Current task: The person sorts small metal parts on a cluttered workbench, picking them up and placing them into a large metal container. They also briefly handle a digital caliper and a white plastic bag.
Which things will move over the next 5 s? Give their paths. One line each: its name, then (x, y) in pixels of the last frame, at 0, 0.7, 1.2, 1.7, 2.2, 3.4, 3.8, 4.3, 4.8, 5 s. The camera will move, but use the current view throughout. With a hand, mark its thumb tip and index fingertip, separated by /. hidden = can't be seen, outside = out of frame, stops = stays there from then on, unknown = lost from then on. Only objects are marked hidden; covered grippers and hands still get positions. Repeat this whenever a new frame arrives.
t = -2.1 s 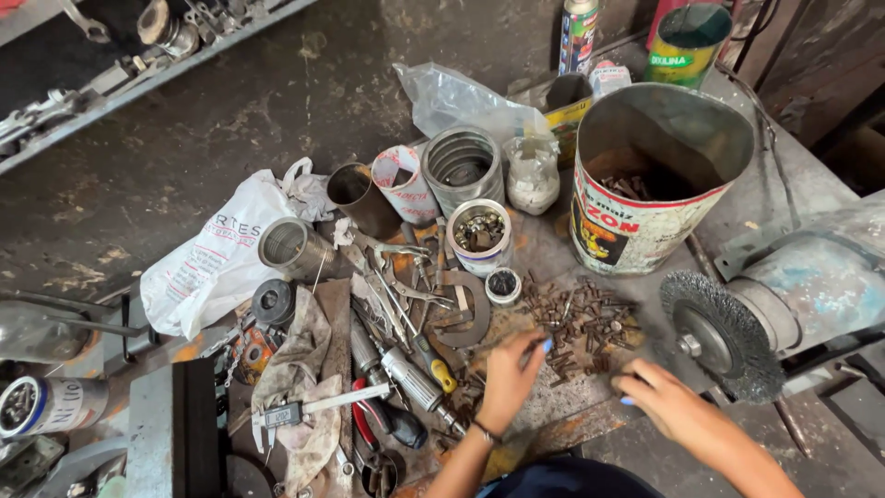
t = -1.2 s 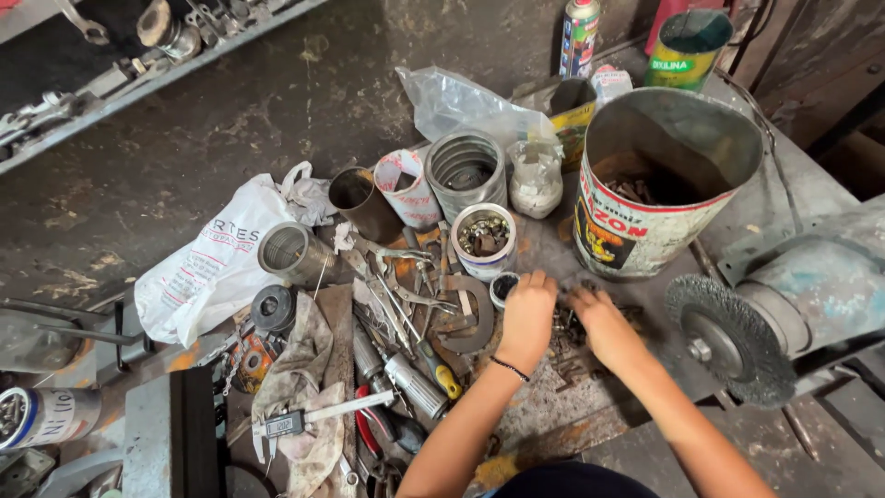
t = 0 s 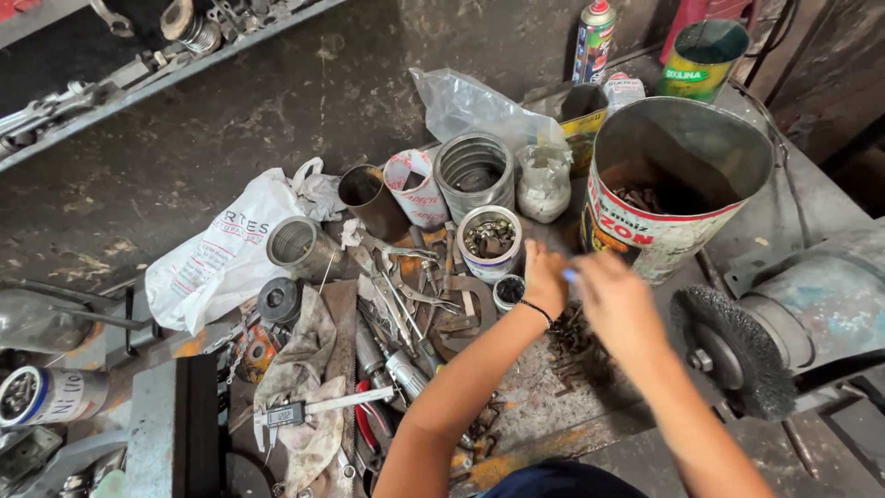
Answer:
pile of small rusty bolts: (578, 346) (582, 335) (586, 335) (598, 342) (581, 331) (589, 336) stops
left hand: (548, 269)/(556, 275) (544, 273)/(548, 276) (612, 174)/(630, 152) (596, 195)/(596, 166) (533, 338)/(551, 327) (684, 141)/(708, 100) (589, 335)/(593, 313) (558, 395)/(560, 384) (543, 388)/(553, 373) (514, 367)/(535, 381)
right hand: (591, 279)/(584, 267) (570, 306)/(562, 296) (572, 305)/(560, 293) (689, 207)/(675, 181) (590, 356)/(572, 338) (709, 182)/(727, 155) (611, 347)/(610, 335) (618, 397)/(592, 373) (581, 389)/(580, 377) (560, 393)/(558, 374)

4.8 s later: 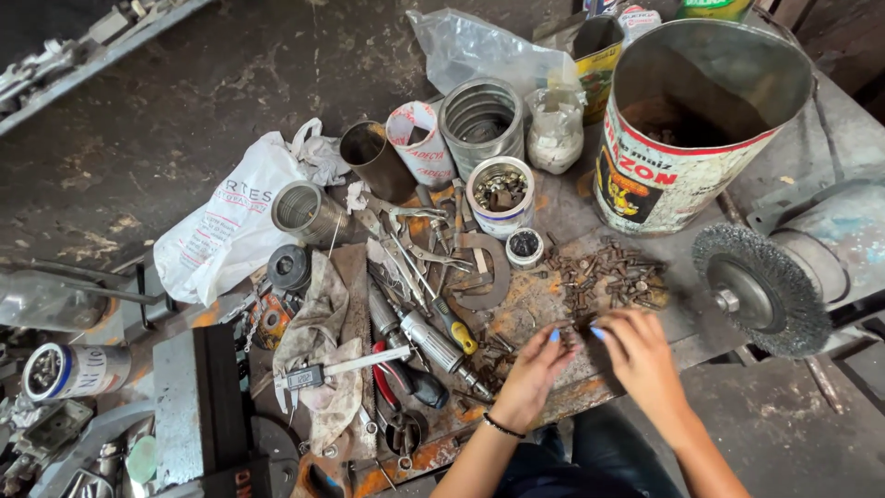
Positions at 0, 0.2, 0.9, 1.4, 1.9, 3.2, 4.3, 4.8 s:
pile of small rusty bolts: (606, 279) (606, 279) (606, 279) (606, 279) (606, 279) (603, 271) (585, 276) (585, 276)
handful of small rusty bolts: (567, 340) (551, 342) (534, 341) (542, 342) (531, 340) (554, 282) hidden hidden
left hand: (559, 340)/(568, 326) (529, 322)/(550, 335) (521, 319)/(541, 321) (527, 323)/(545, 322) (517, 323)/(545, 316) (537, 268)/(560, 258) (526, 297)/(532, 280) (531, 289)/(535, 279)
right hand: (598, 339)/(596, 328) (576, 345)/(574, 326) (582, 346)/(579, 331) (558, 352)/(555, 331) (585, 343)/(568, 325) (594, 277)/(584, 267) (604, 249)/(593, 239) (677, 143)/(702, 115)

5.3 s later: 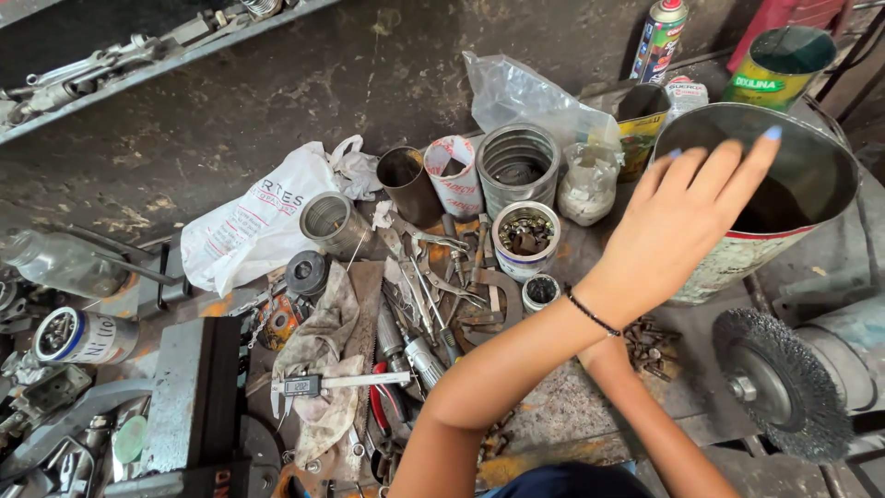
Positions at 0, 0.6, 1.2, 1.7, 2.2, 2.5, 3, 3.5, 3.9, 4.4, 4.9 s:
pile of small rusty bolts: (642, 346) (592, 343) (608, 341) (608, 341) (608, 341) (640, 344) (608, 338) (611, 342) (609, 341) (648, 356) (648, 356)
left hand: (719, 186)/(753, 153) (558, 294)/(570, 283) (569, 312)/(576, 306) (563, 318)/(568, 316) (587, 302)/(602, 285) (667, 224)/(675, 211) (566, 333)/(588, 309) (564, 339)/(581, 321) (569, 335)/(578, 327) (608, 342)/(604, 318) (762, 209)/(775, 159)
right hand: (590, 318)/(598, 304) (594, 321)/(618, 310) (598, 277)/(595, 269) (575, 292)/(586, 287) (758, 230)/(788, 207) (588, 334)/(578, 313) (626, 321)/(619, 300) (617, 329)/(610, 303) (612, 326)/(608, 315) (639, 325)/(642, 318) (781, 262)/(786, 255)

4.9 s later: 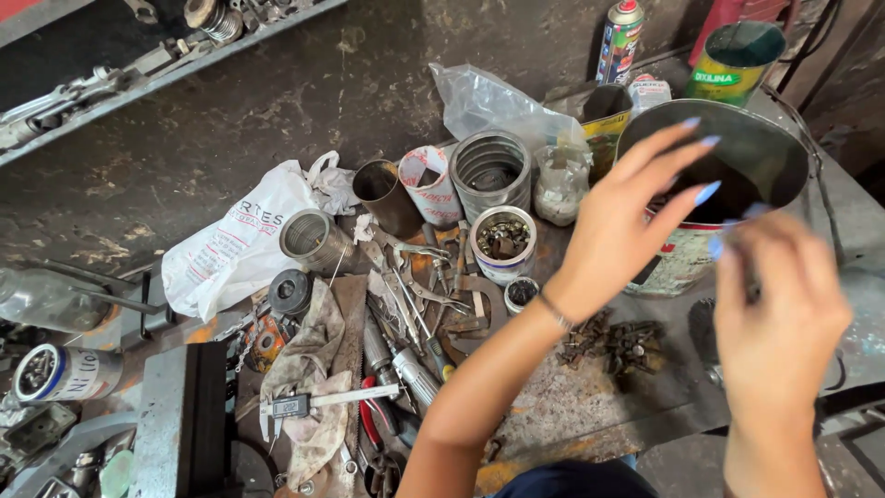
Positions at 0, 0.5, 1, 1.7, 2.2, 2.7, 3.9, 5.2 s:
pile of small rusty bolts: (611, 343) (599, 337) (581, 331) (583, 333) (592, 336) (591, 335) stops
left hand: (698, 195)/(705, 147) (570, 370)/(568, 335) (560, 366)/(567, 337) (551, 362)/(553, 341) (564, 346)/(562, 341) (684, 161)/(685, 130) (535, 322)/(545, 309) (536, 306)/(561, 289)
right hand: (723, 244)/(726, 237) (618, 337)/(648, 327) (588, 346)/(590, 314) (587, 321)/(590, 303) (711, 176)/(721, 144) (619, 332)/(617, 320) (690, 222)/(740, 181) (674, 256)/(677, 247)

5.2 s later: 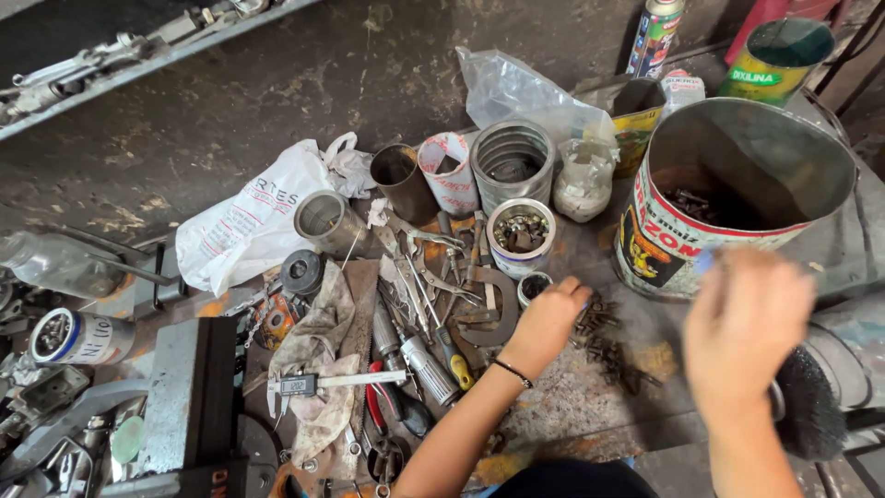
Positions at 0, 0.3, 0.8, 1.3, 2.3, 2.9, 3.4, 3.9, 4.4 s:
pile of small rusty bolts: (606, 343) (606, 340) (606, 349) (604, 349) (606, 339) (607, 348) (608, 349) (644, 370) (644, 370)
left hand: (555, 313)/(583, 297) (580, 356)/(580, 325) (571, 348)/(575, 325) (570, 347)/(575, 331) (595, 340)/(598, 308) (592, 337)/(573, 319) (584, 333)/(589, 314) (692, 241)/(716, 200) (698, 255)/(719, 219)
right hand: (713, 275)/(717, 266) (626, 285)/(634, 269) (578, 309)/(579, 282) (581, 311)/(580, 298) (616, 344)/(611, 318) (602, 338)/(591, 313) (602, 339)/(599, 317) (725, 255)/(733, 223) (691, 315)/(693, 289)

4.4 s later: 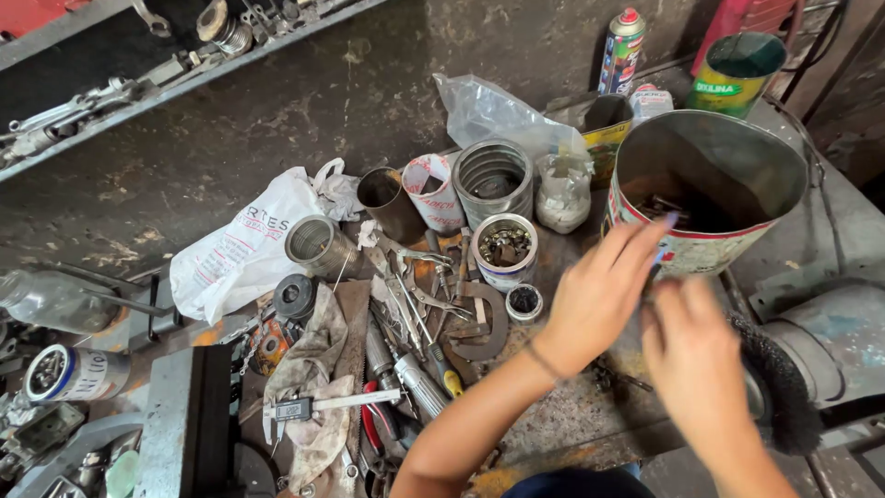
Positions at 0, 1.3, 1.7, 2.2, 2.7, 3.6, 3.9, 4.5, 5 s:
pile of small rusty bolts: (614, 373) (589, 355) (614, 373) (614, 373) (620, 387) (619, 382) (620, 390) hidden hidden
left hand: (650, 260)/(665, 225) (574, 365)/(585, 345) (573, 356)/(579, 348) (711, 170)/(717, 158) (655, 312)/(657, 301) (719, 192)/(726, 174) (690, 264)/(694, 250) (617, 371)/(620, 344) (590, 365)/(595, 337)
right hand: (652, 317)/(651, 292) (604, 372)/(603, 352) (676, 267)/(692, 239) (670, 356)/(675, 324) (613, 409)/(622, 373) (622, 408)/(617, 392) (630, 418)/(622, 397) (713, 313)/(725, 313) (688, 274)/(697, 268)

